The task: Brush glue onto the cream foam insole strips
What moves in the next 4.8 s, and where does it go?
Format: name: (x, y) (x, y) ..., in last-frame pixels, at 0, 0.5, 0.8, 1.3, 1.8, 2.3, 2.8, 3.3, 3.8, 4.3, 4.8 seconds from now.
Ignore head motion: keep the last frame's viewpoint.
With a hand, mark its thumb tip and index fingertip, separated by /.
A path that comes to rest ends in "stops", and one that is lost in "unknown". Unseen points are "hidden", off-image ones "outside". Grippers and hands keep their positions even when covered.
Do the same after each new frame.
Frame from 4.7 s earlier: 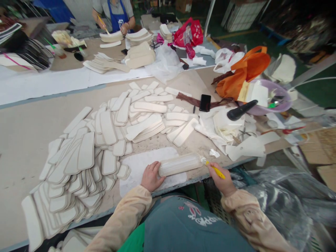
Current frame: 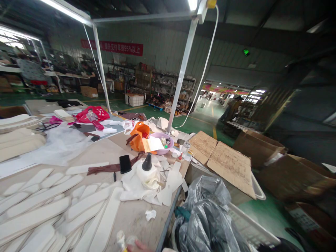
yellow-handled glue brush: hidden (137, 231) (125, 244) outside outside outside outside outside outside outside outside

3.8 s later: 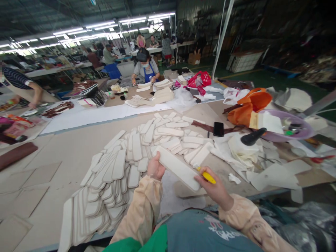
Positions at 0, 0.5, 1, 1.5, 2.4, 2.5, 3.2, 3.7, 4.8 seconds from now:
yellow-handled glue brush: (207, 176) (207, 177) (207, 175) (198, 173) (178, 170) (179, 168) (216, 178) (202, 191) (212, 195)
cream foam insole strip: (178, 168) (181, 170) (176, 172) (171, 173) (155, 170) (136, 168) (137, 146) stops
left hand: (159, 150)/(163, 148) (158, 152)/(158, 150) (152, 156)/(151, 157) (145, 159)/(144, 161) (141, 168)/(142, 164) (130, 164)/(130, 160) (148, 169)/(146, 162) (185, 200)/(183, 181) (184, 197)/(182, 181)
right hand: (196, 177)/(202, 177) (197, 179)/(202, 178) (195, 175)/(201, 173) (187, 174)/(193, 171) (169, 174)/(174, 170) (170, 173)/(175, 169) (208, 175)/(210, 179) (197, 189)/(197, 194) (209, 193)/(209, 196)

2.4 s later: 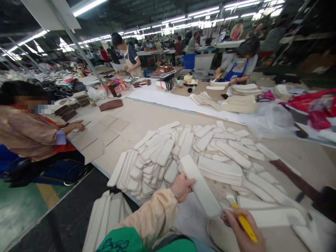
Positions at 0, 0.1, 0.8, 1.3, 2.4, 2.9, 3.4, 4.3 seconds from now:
yellow-handled glue brush: (244, 223) (247, 221) outside outside outside outside outside outside
cream foam insole strip: (201, 186) (182, 169) (187, 145) stops
left hand: (196, 180)/(194, 173) (186, 167)/(183, 160) (193, 179)/(193, 169) (221, 251)/(227, 225) (220, 245)/(224, 223) (221, 245)/(223, 222) (220, 242)/(223, 221) (221, 245)/(221, 221)
right hand: (227, 215)/(233, 213) (230, 215)/(236, 213) outside outside outside outside outside outside

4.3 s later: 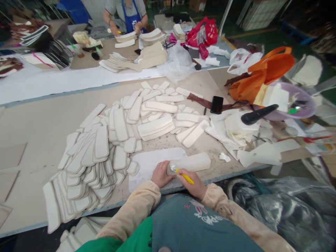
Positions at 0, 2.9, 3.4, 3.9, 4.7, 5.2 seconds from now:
yellow-handled glue brush: (184, 176) (231, 182) (230, 185) (247, 180) (226, 170) (217, 160)
cream foam insole strip: hidden hidden hidden (173, 132) (192, 167) (189, 165)
right hand: (179, 176)/(177, 178) (226, 180)/(222, 176) (225, 183)/(221, 180) (237, 175)/(236, 170) (216, 169)/(220, 168) (210, 159)/(212, 159)

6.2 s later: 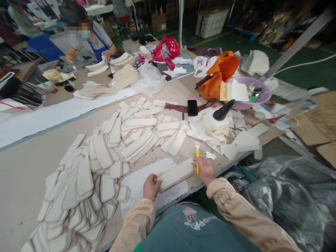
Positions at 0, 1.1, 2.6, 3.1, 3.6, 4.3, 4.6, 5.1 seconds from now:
yellow-handled glue brush: (197, 163) (195, 165) (169, 174) (174, 174) (168, 175) (148, 182) (174, 172) (206, 169)
cream foam insole strip: (176, 174) (175, 176) (154, 180) (142, 172) (137, 174) (114, 175) (94, 156) (98, 153)
left hand: (159, 181)/(157, 179) (163, 176)/(160, 178) (135, 171)/(135, 174) (109, 160)/(108, 161) (104, 164)/(104, 165) (105, 179)/(105, 170) (92, 157)/(88, 152) (142, 176)/(140, 167)
right hand: (193, 164)/(192, 161) (188, 171)/(190, 163) (154, 178)/(163, 172) (161, 182)/(168, 174) (156, 184)/(164, 176) (139, 189)/(145, 183) (166, 174)/(169, 171) (205, 165)/(199, 167)

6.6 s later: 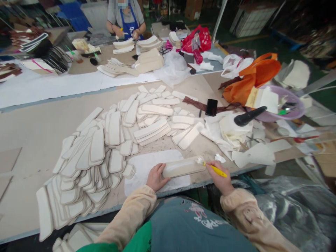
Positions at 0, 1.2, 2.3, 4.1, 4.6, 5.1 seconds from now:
yellow-handled glue brush: (215, 169) (191, 171) (188, 171) hidden hidden hidden
right hand: (207, 165)/(207, 166) (190, 169)/(189, 171) (181, 169)/(182, 172) unknown

